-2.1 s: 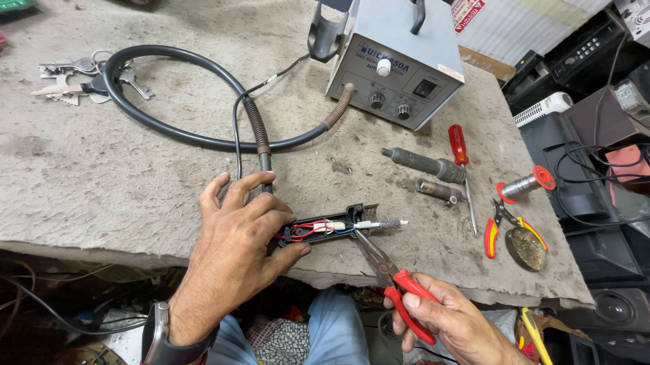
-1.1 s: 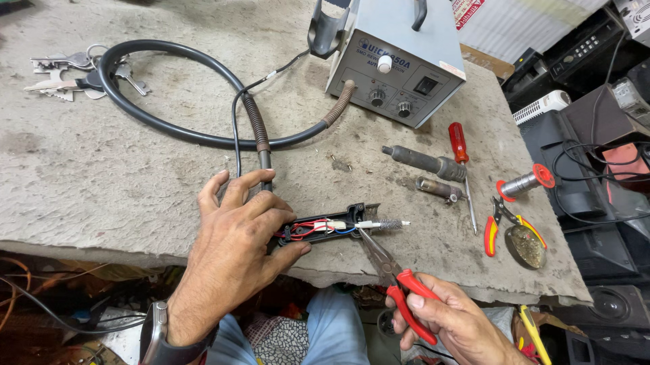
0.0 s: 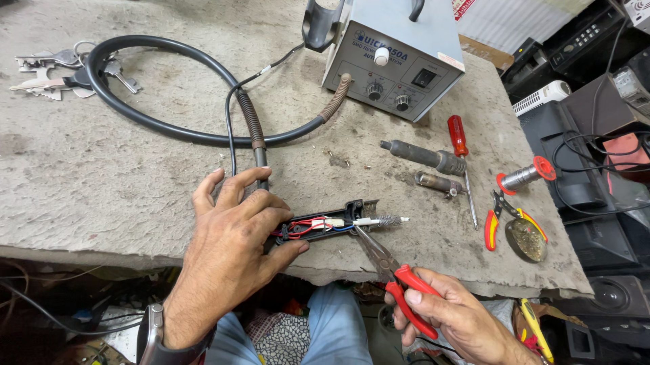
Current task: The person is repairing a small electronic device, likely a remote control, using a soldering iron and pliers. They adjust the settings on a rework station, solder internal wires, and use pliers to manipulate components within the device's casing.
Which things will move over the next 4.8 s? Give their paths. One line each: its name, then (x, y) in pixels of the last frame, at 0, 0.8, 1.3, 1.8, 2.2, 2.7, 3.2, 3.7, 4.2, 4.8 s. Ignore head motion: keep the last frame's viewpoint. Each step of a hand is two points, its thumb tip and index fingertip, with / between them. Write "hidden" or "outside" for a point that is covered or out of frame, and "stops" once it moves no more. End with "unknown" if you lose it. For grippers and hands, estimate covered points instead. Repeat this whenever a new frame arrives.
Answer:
red-handled needle-nose pliers: (397, 280) (396, 280) (396, 280) (396, 278) (407, 270) (429, 256) (430, 273) (411, 295) (403, 307) (400, 298)
right hand: (410, 293)/(390, 296) (409, 294)/(390, 299) (410, 293)/(390, 298) (410, 291)/(390, 297) (419, 281)/(403, 279) (417, 271)/(413, 258) (426, 298)/(411, 266) (427, 342)/(402, 313) (420, 328)/(391, 322) (410, 320)/(390, 329)

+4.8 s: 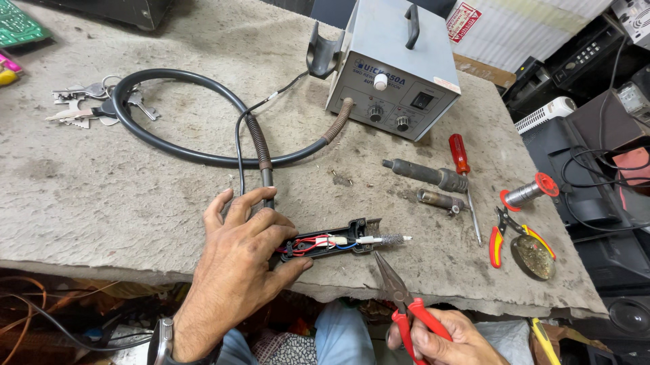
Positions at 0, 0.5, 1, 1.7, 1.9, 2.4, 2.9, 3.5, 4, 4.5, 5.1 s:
red-handled needle-nose pliers: (407, 310) (398, 303) (381, 287) (384, 278) (384, 278) (382, 274) (384, 275) (413, 298) (404, 294) (405, 296) (397, 296)
right hand: (418, 331)/(399, 342) (410, 342)/(402, 330) (385, 317)/(395, 310) (391, 311)/(402, 300) (387, 307)/(397, 297) (382, 304)/(403, 303) (388, 305)/(398, 296) (424, 334)/(414, 329) (416, 317)/(407, 321) (405, 322)/(413, 317) (392, 320)/(412, 303)

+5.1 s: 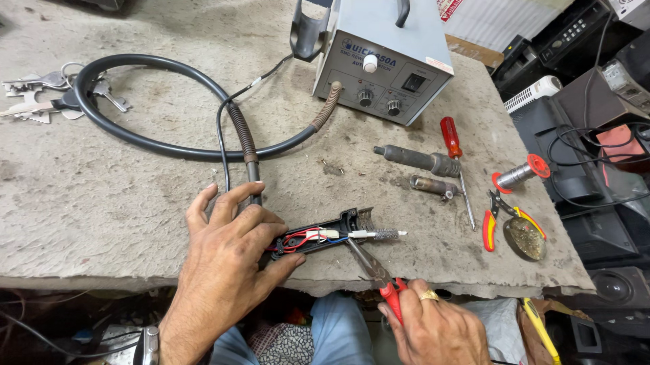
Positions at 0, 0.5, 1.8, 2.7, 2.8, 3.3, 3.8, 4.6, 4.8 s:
red-handled needle-nose pliers: (390, 287) (383, 291) (378, 294) (378, 293) (378, 292) (378, 292) (377, 293) (378, 295) (381, 301)
right hand: (386, 311)/(405, 293) (376, 313)/(398, 299) (369, 317)/(390, 296) (368, 317)/(389, 301) (368, 317)/(389, 301) (368, 317)/(389, 301) (368, 317)/(389, 297) (384, 323)/(381, 306) (388, 329)/(378, 309)

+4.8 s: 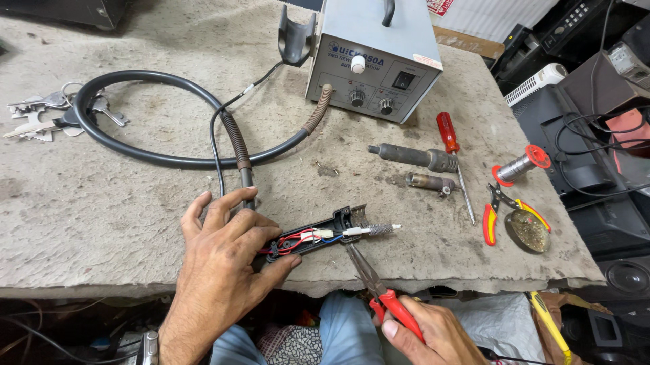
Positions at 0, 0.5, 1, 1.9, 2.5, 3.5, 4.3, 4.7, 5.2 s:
red-handled needle-nose pliers: (383, 298) (401, 302) (399, 281) (395, 279) (395, 278) (381, 283) (380, 288) (376, 299) (375, 298)
left hand: (296, 265)/(279, 235) (297, 264)/(279, 235) (298, 263)/(279, 236) (294, 264)/(276, 238) (294, 265)/(276, 239) (325, 259)/(279, 228) (326, 250)/(295, 228) stops
right hand: (390, 326)/(381, 306) (399, 331)/(398, 305) (395, 301)/(403, 283) (386, 291)/(404, 282) (385, 291)/(401, 279) (370, 310)/(381, 293) (382, 310)/(384, 319) (406, 293)/(406, 333) (404, 350)/(367, 323)

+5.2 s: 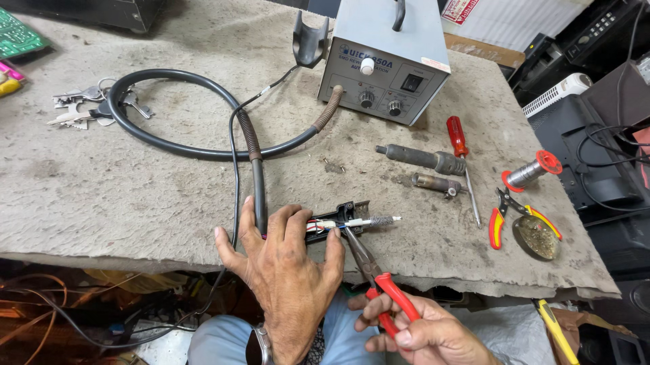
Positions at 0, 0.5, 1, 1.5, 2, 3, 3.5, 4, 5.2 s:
red-handled needle-nose pliers: (379, 285) (379, 287) (396, 300) (393, 275) (391, 273) (387, 281) (375, 287) (374, 287) (389, 285)
left hand: (333, 234)/(308, 215) (334, 234)/(308, 215) (335, 234)/(308, 215) (335, 234)/(308, 216) (333, 234)/(307, 216) (330, 234)/(304, 217) (330, 233)/(305, 218) (330, 235)/(304, 217) (306, 247)/(290, 220)
right hand: (405, 333)/(371, 310) (404, 297)/(382, 315) (395, 345)/(383, 319) (388, 296)/(401, 287) (384, 290)/(399, 283) (385, 300)/(386, 314) (398, 298)/(385, 316) (414, 338)/(370, 313) (386, 318)/(389, 292)

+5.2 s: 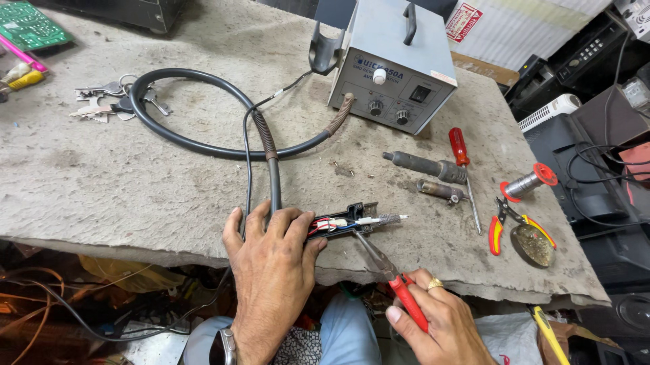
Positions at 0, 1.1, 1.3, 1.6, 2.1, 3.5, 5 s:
red-handled needle-nose pliers: (397, 282) (384, 278) (386, 279) (386, 280) (380, 278) (461, 283) (427, 291)
left hand: (322, 241)/(308, 215) (324, 238)/(309, 211) (324, 238)/(310, 211) (325, 237)/(311, 212) (328, 240)/(314, 213) (313, 249)/(308, 221) (310, 252)/(307, 221)
right hand: (395, 312)/(397, 289) (406, 297)/(382, 306) (409, 290)/(394, 308) (400, 302)/(383, 317) (376, 308)/(379, 295) (458, 311)/(458, 297) (432, 320)/(404, 324)

